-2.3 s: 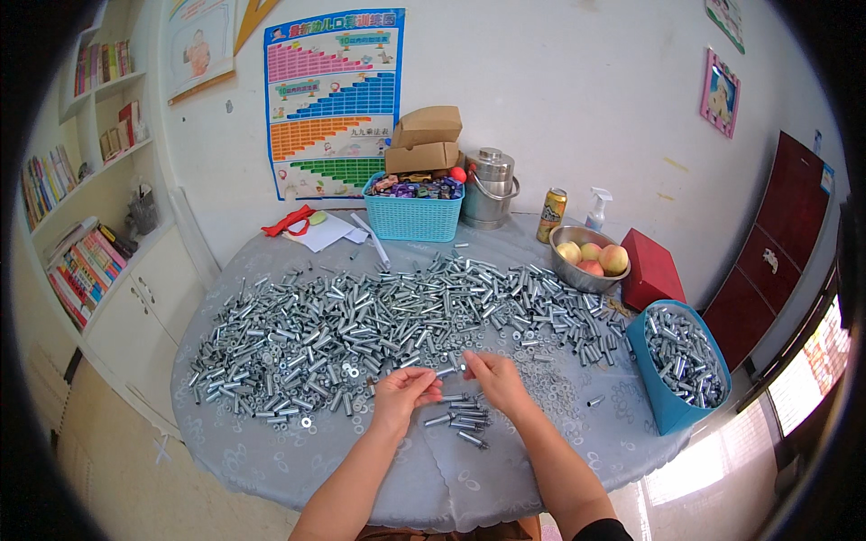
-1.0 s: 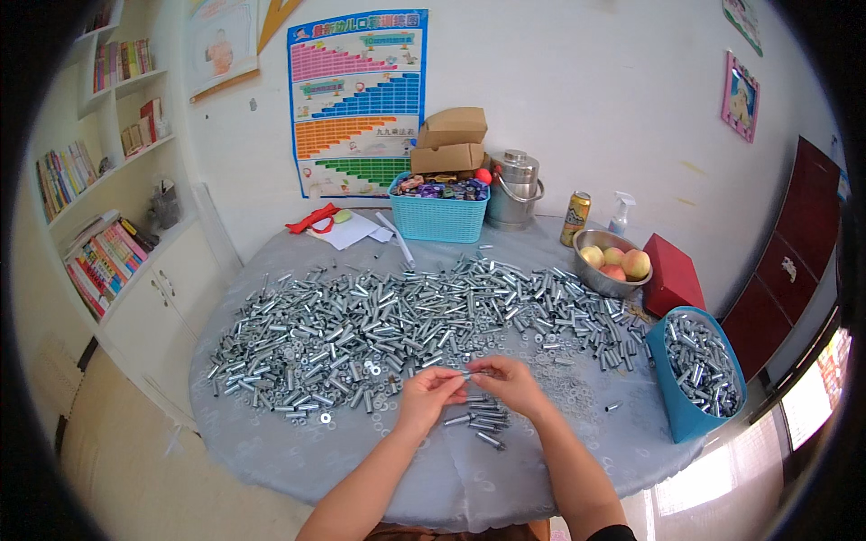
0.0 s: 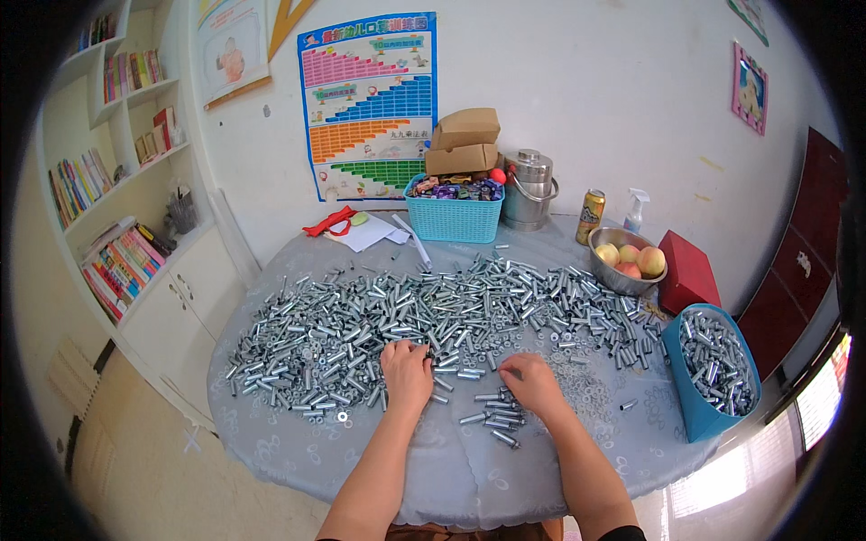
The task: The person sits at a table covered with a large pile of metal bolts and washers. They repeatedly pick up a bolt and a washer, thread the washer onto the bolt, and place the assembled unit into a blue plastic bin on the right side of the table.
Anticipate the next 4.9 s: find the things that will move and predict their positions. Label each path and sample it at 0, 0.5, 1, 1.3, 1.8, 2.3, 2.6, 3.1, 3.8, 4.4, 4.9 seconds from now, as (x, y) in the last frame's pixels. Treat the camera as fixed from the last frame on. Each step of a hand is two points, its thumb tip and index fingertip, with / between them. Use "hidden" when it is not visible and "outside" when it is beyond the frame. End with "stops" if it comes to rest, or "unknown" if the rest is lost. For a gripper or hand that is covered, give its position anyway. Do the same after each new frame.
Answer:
steel bolt: hidden hidden hidden (422, 349) (454, 367) (469, 368) (466, 377) (467, 378) (448, 379) (452, 370) (459, 373)
metal sleeve: hidden hidden (495, 361) (500, 354) (492, 355) (488, 368) (480, 378) (475, 380) hidden hidden hidden
small metal washer: hidden hidden hidden hidden hidden hidden hidden hidden (535, 352) (519, 362) (497, 361)
left hand: (426, 361)/(426, 349) (419, 362)/(416, 356) (418, 364)/(416, 365) (418, 356)/(418, 353) (447, 354)/(453, 351) (466, 367)/(474, 365) (466, 364)/(474, 362) (470, 371)/(472, 366) (469, 370)/(462, 379) (464, 366)/(465, 380) (459, 364)/(465, 378)
right hand: (506, 372)/(505, 369) (493, 376)/(490, 369) (506, 372)/(507, 367) (510, 365)/(511, 352) (503, 358)/(499, 349) (487, 374)/(485, 349) (479, 384)/(478, 357) (485, 380)/(487, 356) (536, 360)/(542, 350) (514, 366)/(519, 359) (499, 368)/(496, 362)

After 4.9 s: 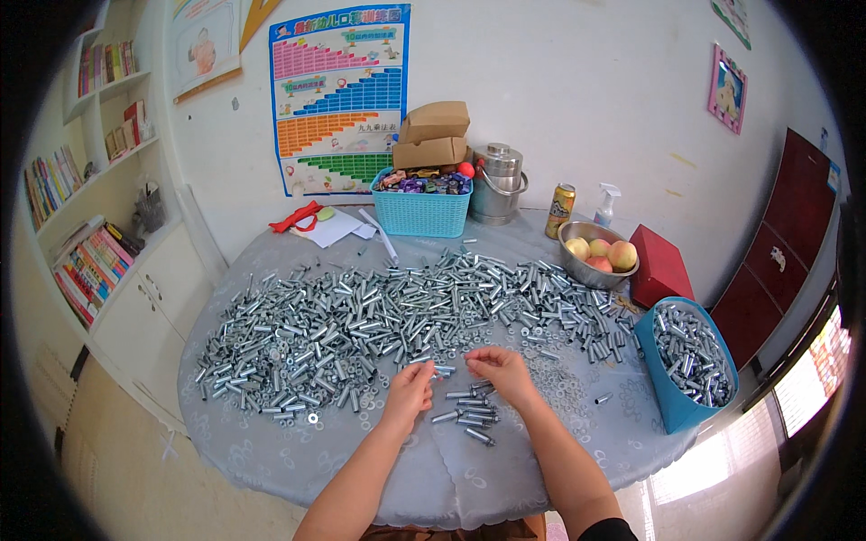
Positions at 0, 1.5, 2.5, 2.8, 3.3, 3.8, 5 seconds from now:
steel bolt: (429, 371) (432, 375) (434, 376) (431, 373) (431, 375) (430, 379) (453, 392)
small metal washer: (467, 357) (442, 370) hidden hidden hidden hidden hidden
left hand: (429, 362)/(435, 375) (422, 359)/(428, 373) (428, 362)/(431, 374) (430, 367)/(433, 375) (425, 361)/(432, 374) (423, 358)/(436, 364) (409, 354)/(412, 355)
right hand: (469, 365)/(466, 358) (445, 373)/(447, 365) (450, 367)/(447, 357) (446, 372)/(443, 361) (454, 366)/(447, 351) (440, 379)/(438, 350) (445, 398)/(445, 389)

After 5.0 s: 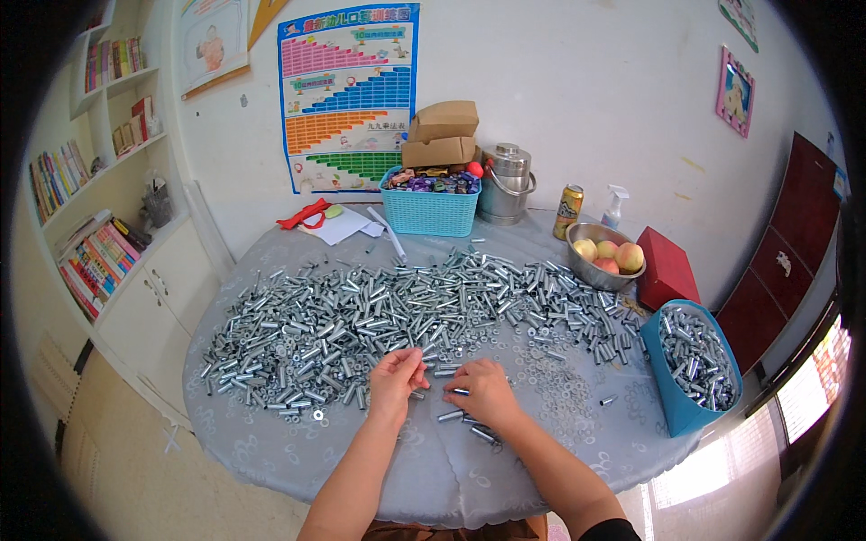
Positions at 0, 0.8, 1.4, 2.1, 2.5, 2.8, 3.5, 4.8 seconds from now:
steel bolt with sleeve: (425, 358) (445, 366) (446, 367) (430, 356) (437, 363) (443, 366) (450, 369) (440, 365)
left hand: (416, 353)/(418, 353) (434, 363)/(436, 371) (431, 365)/(435, 372) (423, 358)/(426, 365) (431, 362)/(433, 371) (430, 362)/(435, 372) (435, 364)/(443, 376) (429, 361)/(433, 371)
right hand: (451, 397)/(451, 388) (465, 360)/(461, 352) (464, 364)/(460, 355) (476, 362)/(465, 354) (478, 373)/(481, 361) (473, 361)/(474, 347) (470, 374)/(467, 362) (471, 360)/(460, 366)

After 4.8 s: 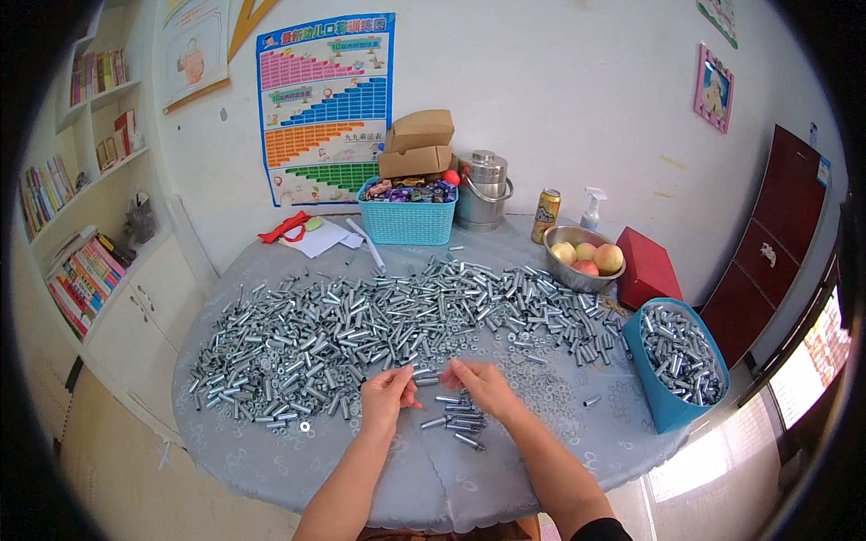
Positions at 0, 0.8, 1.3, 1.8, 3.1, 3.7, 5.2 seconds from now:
steel bolt with sleeve: (422, 373) (437, 388) hidden hidden hidden hidden hidden
metal sleeve: (536, 360) (525, 345) (476, 356) (479, 364) (463, 370) (451, 386) hidden
left hand: (411, 369)/(416, 379) (440, 391)/(436, 385) (403, 369)/(400, 367) (396, 349)/(386, 354) (435, 382)/(436, 382) (445, 388)/(442, 381) (431, 381)/(436, 385)
right hand: (452, 367)/(443, 373) (541, 364)/(534, 355) (478, 361)/(474, 345) (472, 370)/(474, 353) (470, 382)/(463, 366) (450, 405)/(447, 383) (503, 385)/(508, 378)

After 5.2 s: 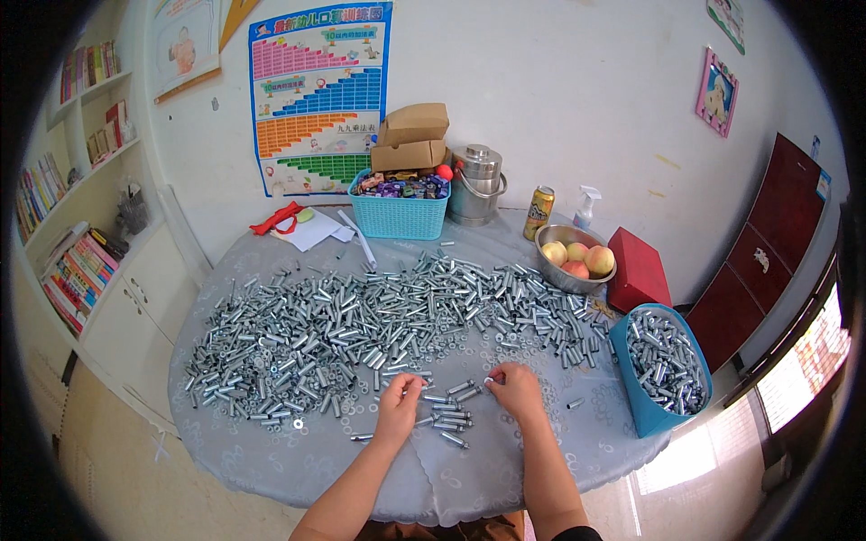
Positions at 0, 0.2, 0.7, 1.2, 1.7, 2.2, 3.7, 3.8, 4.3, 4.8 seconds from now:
steel bolt: (418, 387) (420, 386) (431, 393) (434, 390) (442, 384) (419, 366) (429, 380) (431, 378) (432, 378) (421, 380)
small metal washer: (487, 380) (486, 372) (447, 389) (439, 389) hidden hidden hidden hidden hidden hidden
left hand: (419, 381)/(424, 384) (419, 381)/(426, 386) (426, 385)/(432, 391) (426, 383)/(431, 390) (434, 387)/(436, 384) (407, 371)/(414, 376) (418, 378)/(423, 389) (417, 376)/(420, 390) (418, 375)/(422, 388) (410, 377)/(408, 374)
right hand: (489, 384)/(494, 377) (488, 379)/(492, 371) (452, 392)/(448, 385) (447, 393)/(444, 385) (457, 379)/(454, 373) (471, 369)/(471, 359) (458, 369)/(448, 378) (458, 367)/(447, 375) (452, 374)/(446, 371) (461, 376)/(464, 373)

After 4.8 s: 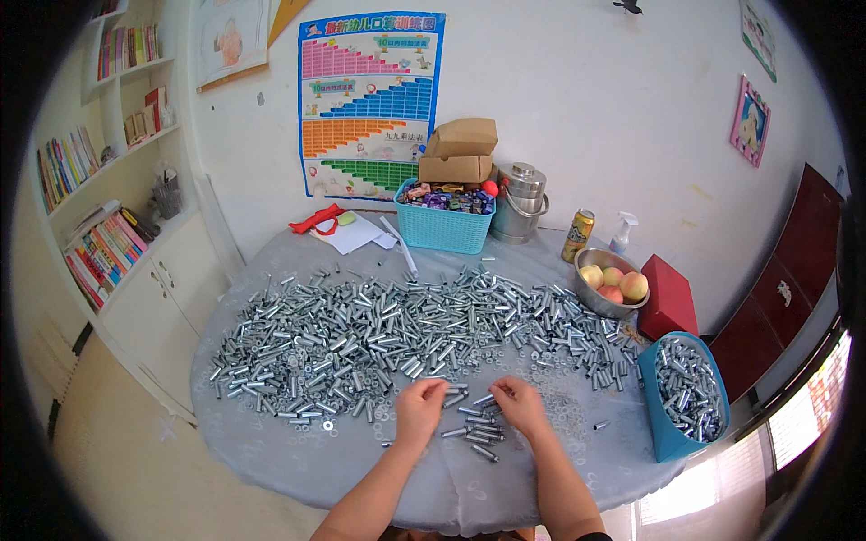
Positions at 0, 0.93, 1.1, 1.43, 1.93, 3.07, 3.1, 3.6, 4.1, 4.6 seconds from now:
steel bolt: hidden (429, 368) (437, 367) (441, 372) (442, 371) (447, 380) (447, 380) (452, 381) stops
left hand: (444, 387)/(442, 384) (434, 375)/(431, 366) (437, 371)/(436, 362) (437, 373)/(438, 364) (439, 374)/(438, 364) (453, 384)/(446, 372) (454, 385)/(446, 373) (456, 387)/(447, 377) (452, 386)/(447, 377) (454, 394)/(450, 383)
right hand: (494, 390)/(497, 387) (503, 349)/(498, 342) (501, 346)/(499, 344) (499, 348)/(498, 344) (497, 345)/(498, 342) (460, 397)/(463, 367) (459, 397)/(462, 367) (461, 395)/(463, 366) (463, 392)/(470, 362) (468, 380)/(463, 374)

